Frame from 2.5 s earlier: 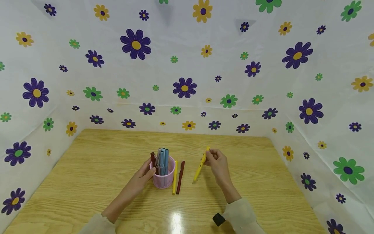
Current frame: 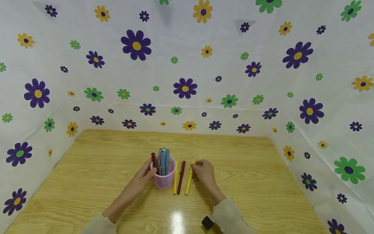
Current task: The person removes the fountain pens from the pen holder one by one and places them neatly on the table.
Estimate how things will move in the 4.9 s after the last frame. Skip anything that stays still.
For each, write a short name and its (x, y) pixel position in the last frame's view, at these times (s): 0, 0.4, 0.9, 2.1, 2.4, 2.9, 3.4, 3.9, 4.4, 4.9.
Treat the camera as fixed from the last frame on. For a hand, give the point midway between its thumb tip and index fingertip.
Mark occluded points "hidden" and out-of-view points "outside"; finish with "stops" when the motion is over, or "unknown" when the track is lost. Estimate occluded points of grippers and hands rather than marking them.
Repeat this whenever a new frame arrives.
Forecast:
blue fountain pen: (167, 164) (167, 164) (167, 164) (167, 164) (167, 164) (167, 164) (167, 164) (168, 162) (176, 154) (189, 148)
right hand: (193, 164) (193, 164) (194, 163) (182, 152) (177, 151) (171, 151) (168, 153) (170, 151) (182, 142) (195, 136)

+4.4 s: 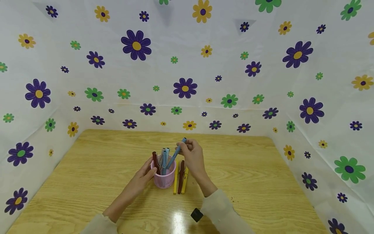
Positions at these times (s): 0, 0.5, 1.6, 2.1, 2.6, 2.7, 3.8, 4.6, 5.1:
blue fountain pen: (176, 154) (189, 147) (204, 156) (202, 162) (201, 168) (201, 168) (196, 175) (195, 177) (194, 178)
right hand: (182, 142) (195, 136) (209, 143) (207, 149) (205, 153) (205, 154) (200, 160) (198, 162) (197, 163)

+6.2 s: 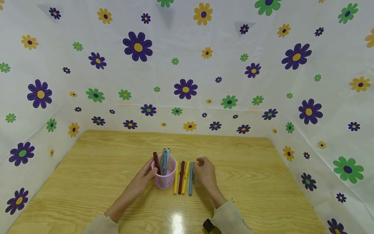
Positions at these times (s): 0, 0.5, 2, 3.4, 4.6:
pale blue fountain pen: (167, 160) (167, 160) (167, 160) (173, 156) (197, 149)
right hand: (196, 160) (191, 153) (171, 151) (177, 146) (204, 138)

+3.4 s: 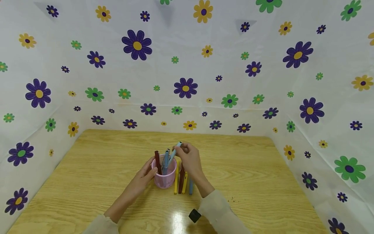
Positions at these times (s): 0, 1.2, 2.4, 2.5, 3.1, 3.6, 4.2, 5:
pale blue fountain pen: (173, 156) (197, 149) (210, 159) (210, 160) (208, 166) (206, 171) (204, 174) (202, 176)
right hand: (177, 146) (205, 138) (215, 147) (214, 147) (211, 152) (209, 156) (207, 158) (203, 160)

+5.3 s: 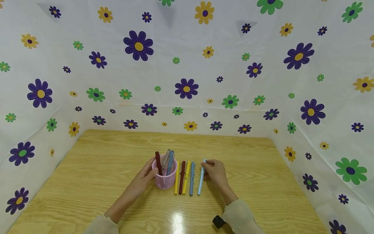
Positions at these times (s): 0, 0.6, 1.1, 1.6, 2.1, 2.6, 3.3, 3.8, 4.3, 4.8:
blue fountain pen: (170, 165) (170, 165) (170, 165) (170, 165) (170, 165) (170, 165) (170, 165) (170, 165) (177, 157) (193, 148)
right hand: (203, 162) (202, 163) (204, 163) (205, 158) (197, 154) (187, 152) (174, 154) (173, 153) (186, 144) (205, 138)

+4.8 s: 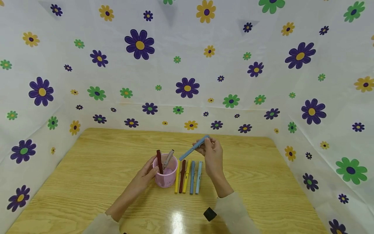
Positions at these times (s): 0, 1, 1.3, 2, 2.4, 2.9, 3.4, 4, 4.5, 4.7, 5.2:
blue fountain pen: (194, 148) (213, 156) (215, 159) (213, 165) (213, 169) (210, 173) (209, 176) (207, 178) (203, 178) stops
right hand: (206, 137) (220, 144) (222, 146) (219, 151) (217, 155) (215, 158) (212, 162) (210, 164) (211, 164) (210, 161) (201, 155)

